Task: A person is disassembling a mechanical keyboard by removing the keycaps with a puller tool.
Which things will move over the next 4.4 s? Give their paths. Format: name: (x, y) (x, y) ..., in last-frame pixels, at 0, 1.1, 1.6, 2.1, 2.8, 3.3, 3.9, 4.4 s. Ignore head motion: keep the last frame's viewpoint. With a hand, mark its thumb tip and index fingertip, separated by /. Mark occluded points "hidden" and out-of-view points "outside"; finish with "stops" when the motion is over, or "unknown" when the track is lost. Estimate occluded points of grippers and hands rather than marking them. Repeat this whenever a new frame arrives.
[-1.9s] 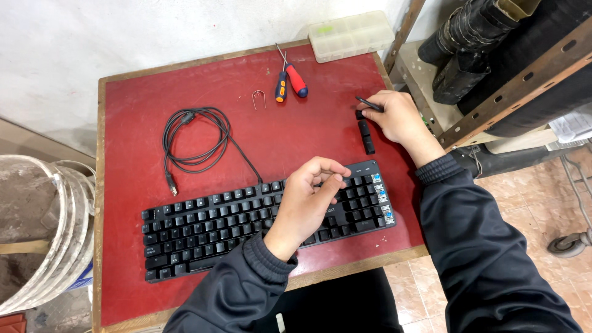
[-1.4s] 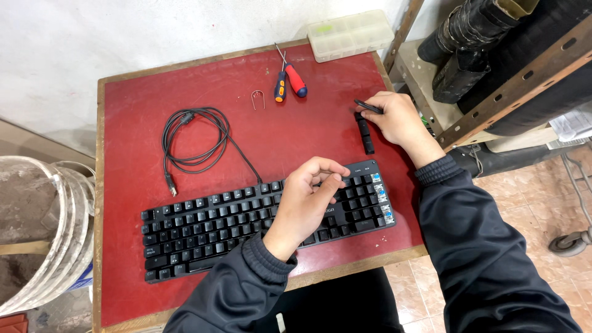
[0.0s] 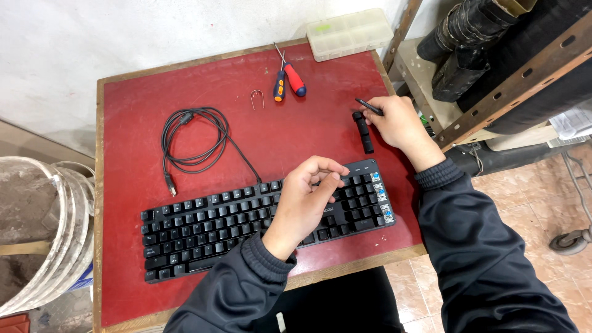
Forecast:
black-handled wire keycap puller: (370, 106) (372, 107) (391, 107) (464, 143) (430, 223) (392, 236) (418, 211) (428, 207)
left hand: (337, 174)/(343, 171) (336, 176)/(342, 172) (335, 176)/(341, 172) (338, 177)/(343, 174) (366, 218)/(366, 205) (370, 232)/(375, 207) (369, 234)/(374, 214) (368, 233)/(378, 210)
right hand: (366, 112)/(363, 115) (367, 111)/(364, 114) (376, 110)/(376, 110) (458, 138)/(427, 129) (415, 212)/(407, 219) (380, 226)/(384, 226) (400, 207)/(396, 211) (415, 197)/(400, 211)

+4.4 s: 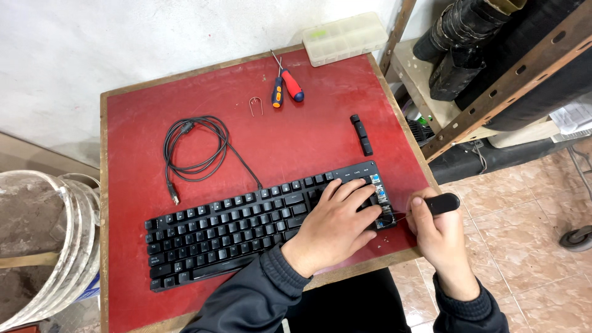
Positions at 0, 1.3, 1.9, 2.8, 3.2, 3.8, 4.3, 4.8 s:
black-handled wire keycap puller: (431, 206) (451, 236) (467, 233) (377, 141) (360, 144) stops
black keycap: (386, 219) (380, 215) (371, 201) (365, 148) (359, 151) stops
left hand: (372, 234)/(381, 211) (386, 224)/(387, 210) (371, 210)/(377, 194) (353, 190)/(354, 173) (352, 189)/(355, 178) stops
right hand: (417, 197)/(403, 211) (442, 225)/(428, 229) (466, 228)/(441, 241) (369, 147)/(370, 143) (365, 150)/(364, 150) (360, 150)/(358, 147) stops

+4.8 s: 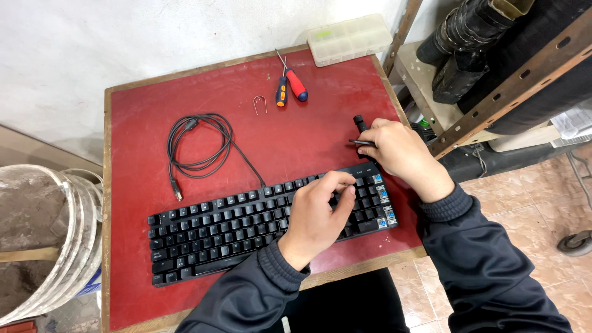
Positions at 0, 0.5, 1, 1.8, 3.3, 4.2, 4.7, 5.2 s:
black-handled wire keycap puller: (363, 142) (364, 140) (409, 148) (443, 207) (421, 184) (422, 196) (460, 191) (387, 188)
black keycap: (379, 212) (379, 212) (379, 212) (379, 212) (374, 203) (372, 206) (360, 193) (358, 188)
left hand: (350, 189)/(354, 183) (349, 188)/(353, 183) (350, 189)/(354, 184) (354, 192)/(359, 187) (356, 192)/(361, 191) (375, 216)/(373, 198) (365, 200)/(365, 185) (361, 196)/(358, 181)
right hand: (361, 149)/(360, 146) (363, 148)/(363, 143) (392, 150)/(381, 130) (441, 201)/(407, 198) (407, 173)/(398, 191) (401, 183)/(389, 197) (457, 171)/(435, 186) (365, 185)/(360, 180)

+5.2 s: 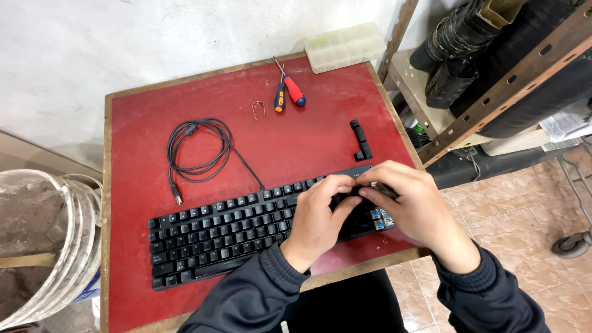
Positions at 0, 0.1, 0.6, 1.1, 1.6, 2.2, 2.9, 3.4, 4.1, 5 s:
black-handled wire keycap puller: (384, 190) (376, 186) (364, 133) (361, 138) (361, 139) (416, 150) (402, 198) (410, 182) (418, 183) (425, 192)
black keycap: (356, 190) (355, 190) (355, 143) (356, 148) stops
left hand: (359, 198)/(356, 183) (358, 196)/(355, 182) (347, 190)/(340, 156) (350, 192)/(352, 169) (348, 192)/(354, 173) (349, 193)/(355, 178) (352, 198)/(358, 196) (356, 201)/(361, 198) (361, 207)/(365, 194) (368, 207)/(371, 190)
right hand: (363, 187)/(358, 182) (363, 190)/(356, 176) (352, 142)/(352, 137) (356, 143)/(355, 141) (357, 144)/(357, 142) (409, 133)/(385, 138) (392, 181)/(382, 195) (397, 166)/(388, 186) (408, 165)/(394, 184) (432, 172)/(406, 187)

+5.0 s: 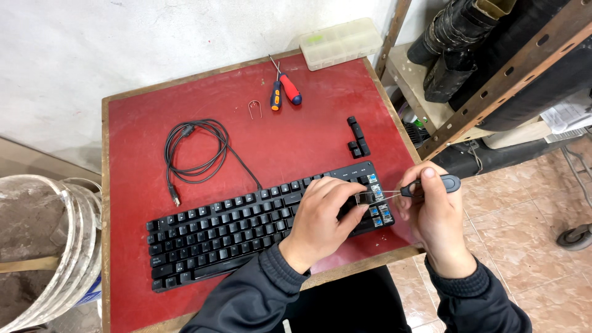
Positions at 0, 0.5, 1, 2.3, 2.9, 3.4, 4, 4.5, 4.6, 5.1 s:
black-handled wire keycap puller: (421, 188) (422, 190) (393, 206) (393, 208) (386, 203) (388, 205) (389, 179) (343, 129) (344, 129) (349, 125)
black keycap: (364, 198) (349, 180) (362, 197) (361, 197) (368, 200) (365, 199) (372, 182) (339, 135) (340, 135) (346, 138)
left hand: (364, 204)/(366, 187) (355, 190)/(355, 178) (361, 203)/(360, 188) (362, 209)/(361, 191) (352, 196)/(354, 176) (352, 196)/(354, 178) (350, 196)/(356, 182) (349, 195)/(355, 177) stops
right hand: (428, 167)/(402, 183) (438, 170)/(407, 182) (368, 210)/(365, 189) (367, 204)/(362, 194) (374, 202)/(372, 200) (386, 206)/(377, 205) (379, 187)/(374, 171) (339, 140)/(340, 131) (341, 141)/(341, 132) (343, 133)/(349, 130)

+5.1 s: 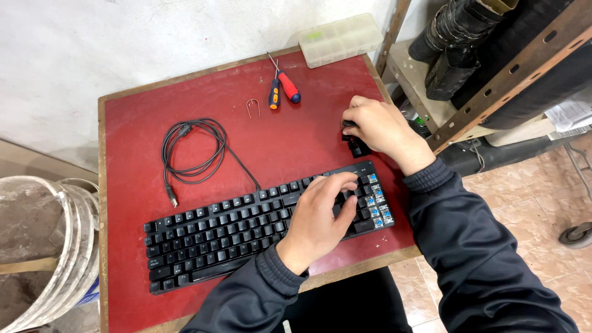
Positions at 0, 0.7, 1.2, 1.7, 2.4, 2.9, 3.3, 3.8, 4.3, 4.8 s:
black-handled wire keycap puller: (350, 124) (354, 128) (406, 126) (411, 174) (401, 165) (405, 161) (412, 168) (448, 175) (376, 198) (352, 123)
black keycap: (367, 190) (367, 190) (367, 190) (367, 190) (367, 190) (367, 190) (364, 191) (355, 192) (358, 188) (348, 129)
right hand: (344, 132)/(350, 129) (349, 131)/(351, 133) (414, 111)/(384, 107) (412, 159)/(392, 169) (392, 155)/(382, 163) (398, 149)/(388, 160) (402, 153)/(388, 166) (436, 153)/(425, 177) (375, 199)/(367, 189) (355, 132)/(348, 123)

